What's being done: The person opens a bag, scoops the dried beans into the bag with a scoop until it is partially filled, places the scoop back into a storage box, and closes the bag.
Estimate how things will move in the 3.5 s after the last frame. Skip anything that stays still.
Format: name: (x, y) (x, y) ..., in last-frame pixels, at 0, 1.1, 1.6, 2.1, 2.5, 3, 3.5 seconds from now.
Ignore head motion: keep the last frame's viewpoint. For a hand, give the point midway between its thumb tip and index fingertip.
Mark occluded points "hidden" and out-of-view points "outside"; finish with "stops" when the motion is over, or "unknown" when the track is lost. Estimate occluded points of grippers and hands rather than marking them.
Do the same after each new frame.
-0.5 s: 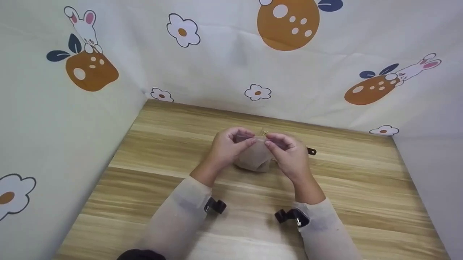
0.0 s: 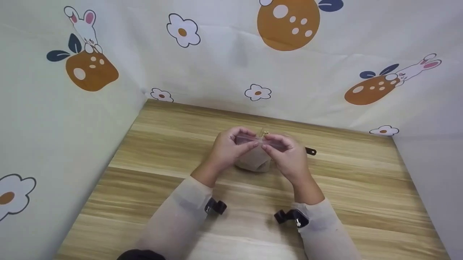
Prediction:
translucent zip bag of beans: (254, 156) (254, 156) (253, 155) (253, 153) (253, 152) (245, 151) (235, 149)
left hand: (254, 141) (255, 141) (250, 137) (243, 132) (235, 130) (226, 129) (216, 127)
right hand: (261, 144) (259, 144) (264, 143) (271, 142) (276, 141) (268, 139) (258, 136)

